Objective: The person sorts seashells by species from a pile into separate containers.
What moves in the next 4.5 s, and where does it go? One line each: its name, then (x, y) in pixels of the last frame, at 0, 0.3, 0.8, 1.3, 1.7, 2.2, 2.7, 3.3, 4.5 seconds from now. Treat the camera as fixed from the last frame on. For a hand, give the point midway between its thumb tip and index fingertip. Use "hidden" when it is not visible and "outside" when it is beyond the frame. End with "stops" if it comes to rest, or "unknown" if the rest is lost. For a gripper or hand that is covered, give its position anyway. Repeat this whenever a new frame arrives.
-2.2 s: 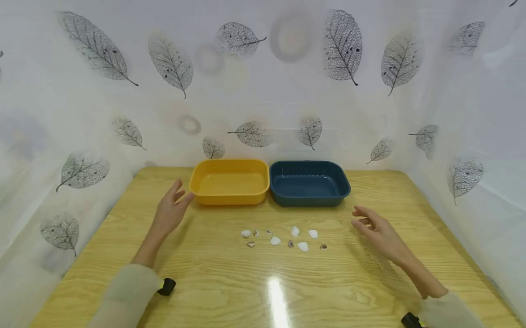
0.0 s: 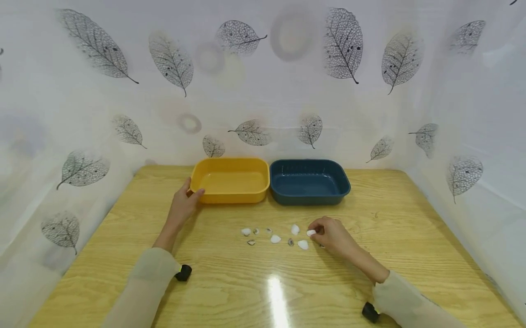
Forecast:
white seashell: (311, 232) (311, 234) (317, 217) (325, 184) (328, 169) (326, 176) stops
right hand: (310, 235) (309, 236) (315, 221) (324, 184) (328, 169) (332, 165) (328, 172) (316, 207) (302, 245)

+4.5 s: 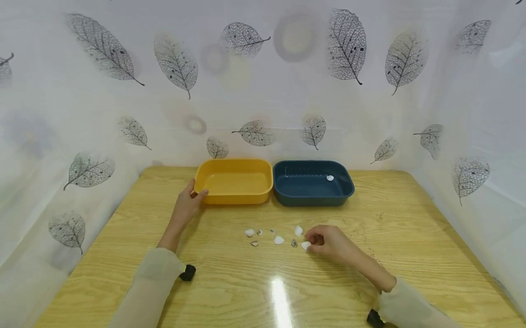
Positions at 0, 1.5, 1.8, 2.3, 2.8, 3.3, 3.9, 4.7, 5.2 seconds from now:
white seashell: (306, 245) (306, 246) (308, 238) (319, 208) (326, 184) (328, 175) (325, 171) (319, 177) (319, 177)
right hand: (306, 246) (305, 249) (308, 242) (319, 211) (325, 185) (327, 177) (328, 165) (330, 170) (328, 175)

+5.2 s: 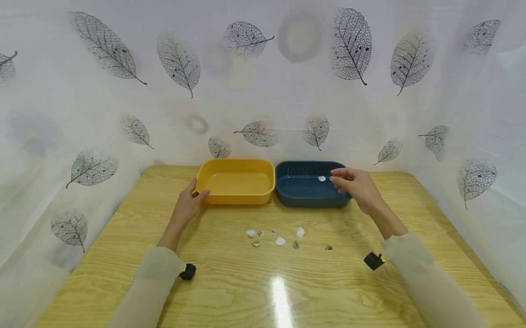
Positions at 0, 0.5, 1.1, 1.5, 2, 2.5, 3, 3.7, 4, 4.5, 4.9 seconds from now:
white seashell: (300, 232) (300, 232) (300, 232) (300, 232) (300, 232) (300, 231) (298, 232) (298, 231) (298, 231) (300, 223) (307, 204)
right hand: (331, 176) (321, 196) (310, 219) (304, 228) (300, 233) (300, 234) (298, 234) (299, 233) (299, 233) (301, 226) (306, 206)

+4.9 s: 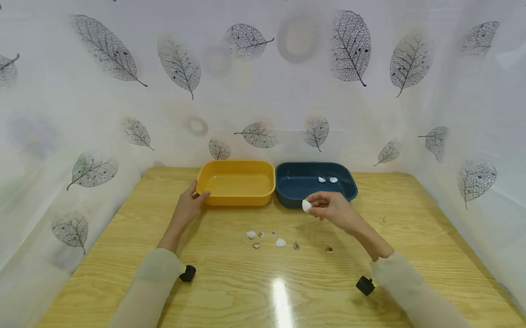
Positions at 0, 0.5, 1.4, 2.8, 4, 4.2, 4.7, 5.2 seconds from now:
white seashell: (307, 206) (318, 179) (325, 185) stops
right hand: (306, 208) (318, 181) (325, 165) (315, 198) (294, 232) (291, 234) (284, 239) (280, 243)

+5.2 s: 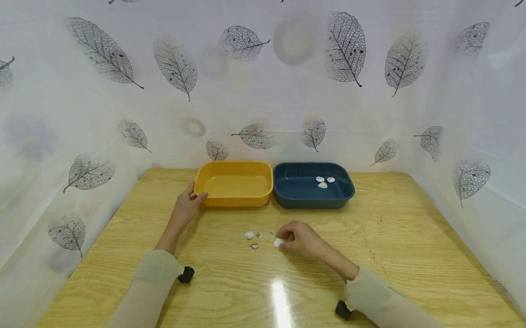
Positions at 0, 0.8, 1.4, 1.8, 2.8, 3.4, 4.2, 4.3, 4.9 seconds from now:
white seashell: (278, 242) (278, 242) (279, 241) (284, 231) (312, 181) (319, 169) (309, 179) stops
right hand: (278, 243) (276, 244) (277, 243) (284, 234) (311, 183) (319, 170) (318, 167) (318, 167) (309, 174)

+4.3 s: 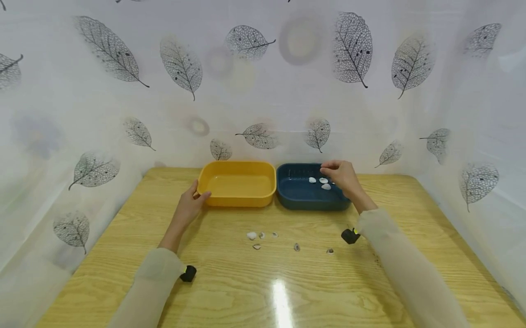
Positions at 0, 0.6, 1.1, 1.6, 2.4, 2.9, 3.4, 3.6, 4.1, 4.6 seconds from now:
right hand: (321, 168) (312, 175) (296, 191) (280, 207) (264, 222) (256, 230) (252, 236) stops

